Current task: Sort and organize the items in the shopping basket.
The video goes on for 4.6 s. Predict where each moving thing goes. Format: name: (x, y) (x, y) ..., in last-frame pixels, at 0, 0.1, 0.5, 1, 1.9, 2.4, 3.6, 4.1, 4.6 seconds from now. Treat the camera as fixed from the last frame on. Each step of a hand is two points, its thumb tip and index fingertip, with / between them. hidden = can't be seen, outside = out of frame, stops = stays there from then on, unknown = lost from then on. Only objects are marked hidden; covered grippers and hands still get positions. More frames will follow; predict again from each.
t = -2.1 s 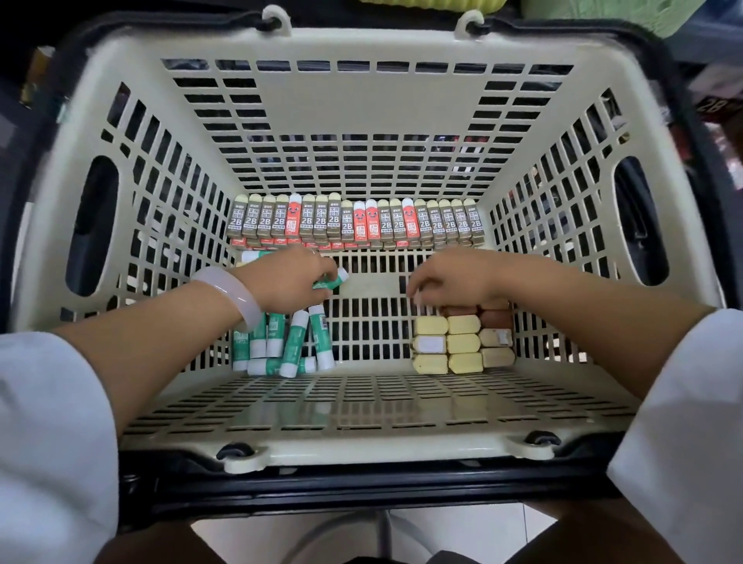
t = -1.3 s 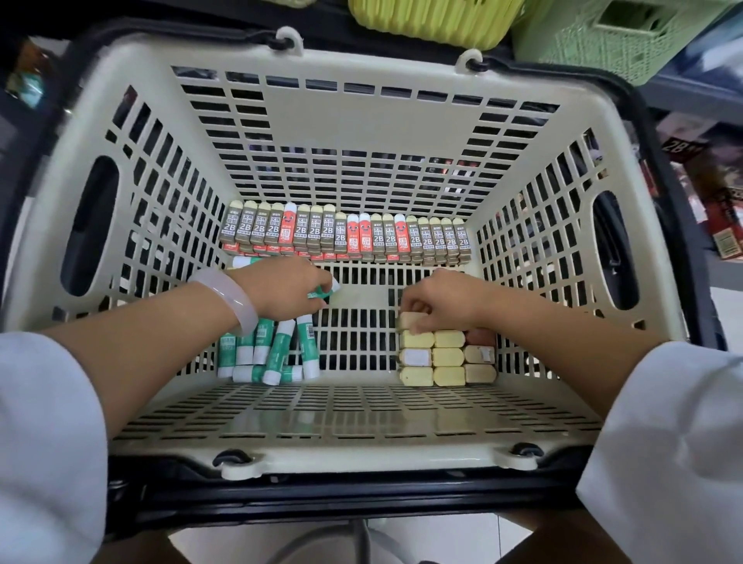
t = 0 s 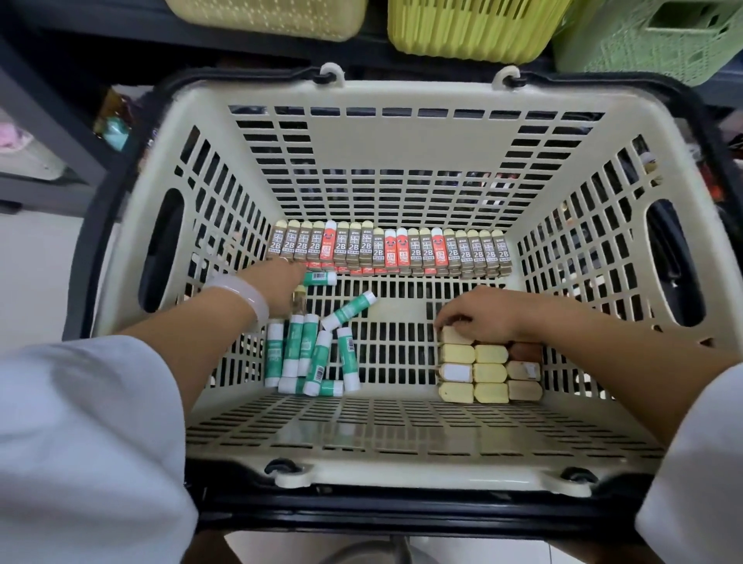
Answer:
green glue stick: (349, 310) (349, 310) (349, 310) (349, 310) (349, 310) (349, 310) (377, 286) (382, 352) (382, 352)
green glue stick: (316, 387) (316, 387) (316, 387) (316, 387) (310, 389) (378, 348) (366, 354) stops
green glue stick: (313, 278) (313, 278) (319, 292) (324, 305) (315, 298) hidden hidden hidden hidden
pale yellow eraser block: (298, 300) (300, 300) (355, 278) (447, 317) (459, 317) stops
left hand: (293, 305)/(298, 284) (295, 306)/(295, 283) (355, 295)/(352, 276) (339, 285)/(344, 284) (293, 302)/(316, 305) (323, 338)/(330, 348) (383, 308)/(368, 290) (325, 305)/(330, 312) (293, 241)/(290, 227)
right hand: (452, 322)/(429, 324) (449, 316)/(427, 317) (411, 291)/(394, 263) (451, 302)/(431, 295) (324, 392)/(312, 373) (376, 371)/(384, 339) (361, 281)/(364, 272) (386, 317)/(373, 303) (416, 280)/(389, 252)

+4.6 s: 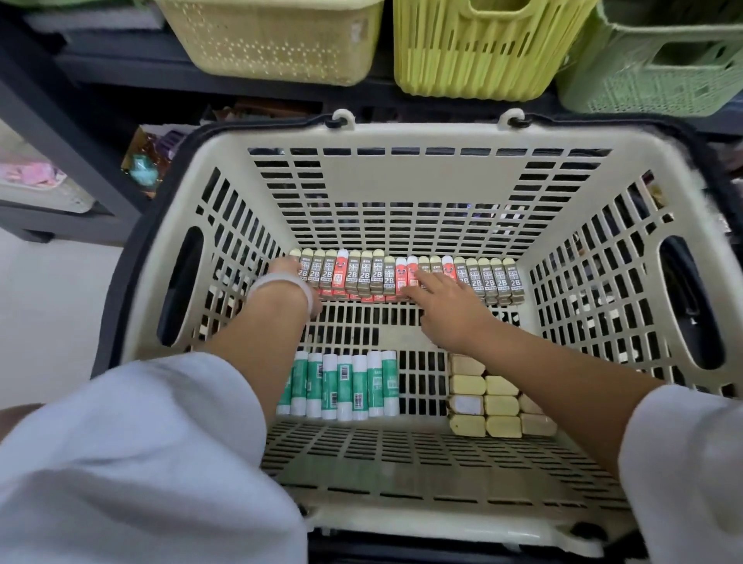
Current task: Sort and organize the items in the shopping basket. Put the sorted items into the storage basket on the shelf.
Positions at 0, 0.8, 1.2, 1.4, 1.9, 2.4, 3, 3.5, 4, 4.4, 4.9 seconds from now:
beige shopping basket: (402, 328) (402, 328) (402, 328) (402, 328) (402, 328) (402, 328) (510, 296) (575, 311) (582, 269) stops
beige perforated storage basket: (274, 35) (274, 35) (274, 35) (274, 35) (274, 35) (274, 35) (274, 35) (274, 35) (274, 35) (274, 35) outside
bunch of brown and red 2B erasers: (318, 269) (322, 268) (321, 262) (319, 262) (321, 256) (382, 248) (226, 144) (197, 160) (190, 164) (139, 28) outside
left hand: (305, 272)/(302, 260) (307, 255)/(319, 254) (320, 285)/(299, 248) (319, 281)/(294, 249) (297, 228)/(326, 261) (356, 206)/(387, 244) (191, 104)/(233, 140) (152, 121)/(201, 161) (125, 117)/(191, 157) outside outside
right hand: (427, 310)/(399, 281) (421, 314)/(401, 278) (422, 314)/(404, 276) (421, 315)/(403, 277) (448, 312)/(433, 283) (639, 282)/(632, 246) (278, 238)/(277, 227) (366, 284)/(335, 257) (242, 179)/(232, 148) outside (274, 25)/outside

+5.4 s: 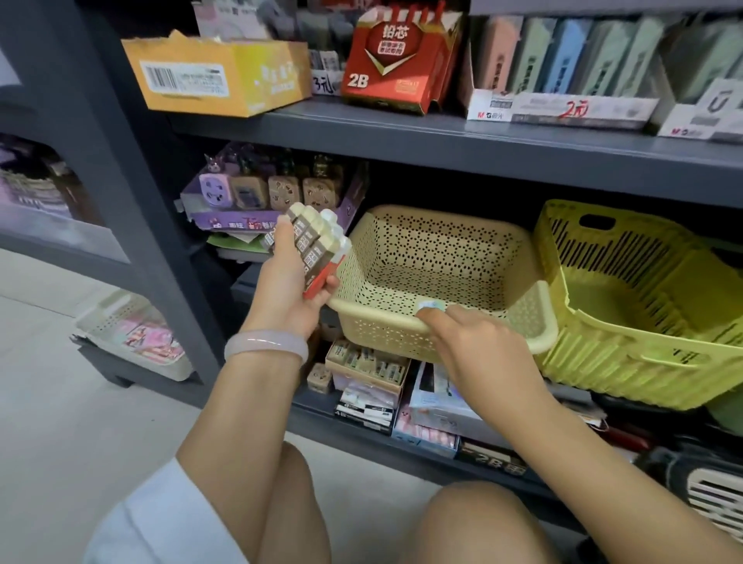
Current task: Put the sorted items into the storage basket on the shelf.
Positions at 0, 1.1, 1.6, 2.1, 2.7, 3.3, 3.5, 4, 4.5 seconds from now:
beige perforated storage basket: (441, 283) (452, 312) stops
bunch of brown and red 2B erasers: (313, 244) (340, 223) (321, 215) (308, 228) (310, 227) (308, 221) (312, 224) stops
brown 2B eraser: hidden hidden (357, 220) (379, 286) (361, 264) stops
red eraser: hidden hidden hidden (317, 238) (320, 236) (367, 290) (365, 299) (359, 296) (359, 296)
left hand: (288, 211)/(325, 229) (319, 188)/(356, 203) (300, 190)/(335, 203) (285, 198)/(316, 218) (288, 196)/(325, 216) (287, 199)/(318, 215) (290, 199)/(320, 218) (290, 199)/(321, 222) (304, 199)/(325, 219)
right hand: (453, 377)/(429, 337) (360, 262)/(356, 269) (361, 199)/(371, 202) (373, 266)/(381, 272) (330, 219)/(336, 222) (372, 283)/(377, 287) (366, 292)/(374, 292) (373, 245)/(370, 251) (331, 215)/(340, 213)

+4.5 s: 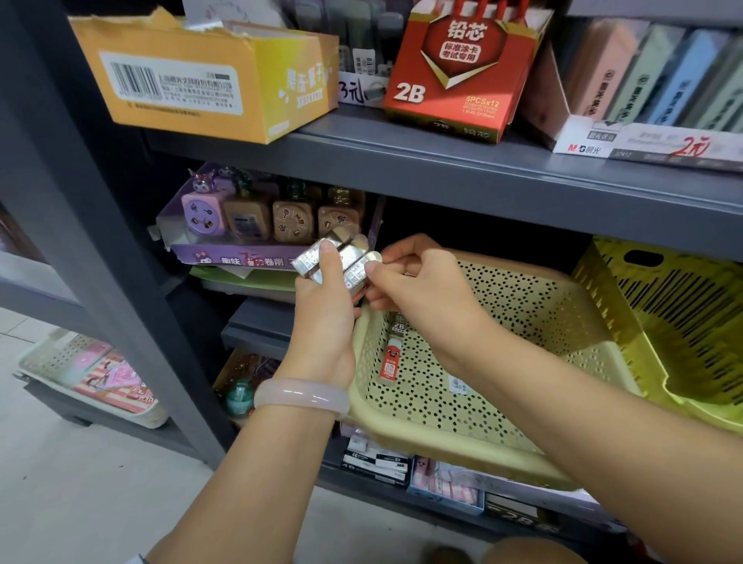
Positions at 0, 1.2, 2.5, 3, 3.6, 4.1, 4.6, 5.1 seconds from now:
bunch of brown and red 2B erasers: (334, 262) (334, 260) (347, 272) (355, 271) (363, 270) (365, 272) (382, 279) (381, 279)
brown 2B eraser: (359, 271) (370, 282) (412, 326) stops
brown 2B eraser: hidden hidden (361, 262) (375, 265) (435, 328) (427, 329) stops
brown 2B eraser: hidden hidden (331, 253) (343, 248) (352, 251) (357, 249) (376, 249) (384, 250)
red eraser: hidden hidden (365, 295) (373, 294) (374, 294) (378, 295) (392, 300) (391, 308)
left hand: (324, 238)/(344, 256) (327, 237)/(347, 250) (344, 239)/(360, 249) (349, 240)/(365, 240) (355, 243)/(375, 267) (362, 244)/(380, 254) (364, 229)/(372, 254) (386, 243)/(370, 245)
right hand: (362, 262)/(376, 261) (377, 266)/(369, 264) (378, 250)/(376, 250) (387, 257)/(387, 255) (439, 306)/(436, 309) (417, 253)/(409, 253) (393, 247)/(379, 241) (401, 246)/(397, 259)

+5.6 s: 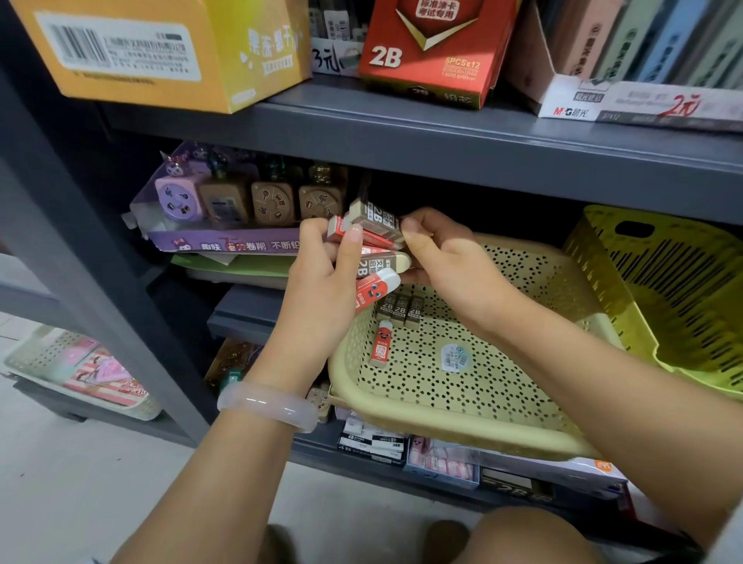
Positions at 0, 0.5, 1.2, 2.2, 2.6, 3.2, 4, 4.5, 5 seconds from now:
bunch of brown and red 2B erasers: (369, 259) (366, 262) (356, 256) (357, 256) (350, 255) stops
brown 2B eraser: (377, 220) (367, 221) (429, 307) stops
red eraser: (375, 288) (372, 288) (364, 281) (367, 282) (359, 278) (360, 277) (397, 346) stops
brown 2B eraser: (380, 264) (378, 265) (370, 258) (371, 259) (361, 254) (359, 255) (359, 257) (355, 261) (361, 260)
left hand: (355, 217)/(356, 231) (351, 221)/(349, 232) (339, 219)/(337, 231) (341, 222)/(338, 231) (328, 223)/(327, 231) (324, 222)/(320, 226) (321, 221)/(323, 232) (319, 222)/(320, 230) (327, 223)/(325, 230)
right hand: (397, 221)/(393, 237) (388, 214)/(378, 232) (426, 294)/(420, 293) (395, 319)/(400, 288) (381, 233)/(384, 244) (369, 259)/(383, 255) (399, 341)/(397, 324) (385, 373)/(399, 344) (378, 243)/(377, 258)

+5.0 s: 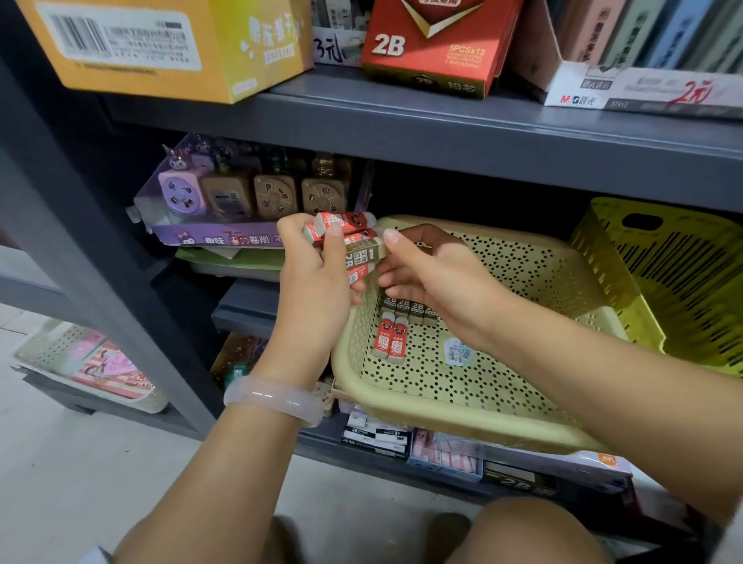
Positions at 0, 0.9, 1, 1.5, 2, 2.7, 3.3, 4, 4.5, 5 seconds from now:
brown 2B eraser: (363, 252) (447, 304) stops
red eraser: hidden (361, 243) (362, 243) (362, 244) (370, 244) (415, 347) (414, 341) stops
red eraser: hidden hidden hidden hidden hidden hidden (351, 226) (426, 271) (434, 344) (430, 343)
left hand: (330, 216)/(328, 223) (324, 220)/(330, 230) (325, 219)/(329, 230) (326, 219)/(330, 230) (339, 217)/(341, 226) (328, 215)/(330, 225) (335, 219)/(337, 226) (333, 226)/(345, 230) (335, 232)/(349, 232) (333, 233)/(346, 230)
right hand: (381, 236)/(380, 251) (446, 272)/(451, 286) (440, 282)/(442, 290) (424, 326)/(423, 279) (384, 239)/(381, 238) (412, 330)/(423, 326) (392, 360)/(414, 337) (438, 246)/(438, 258) (432, 316)/(431, 322) (416, 367)/(436, 341)

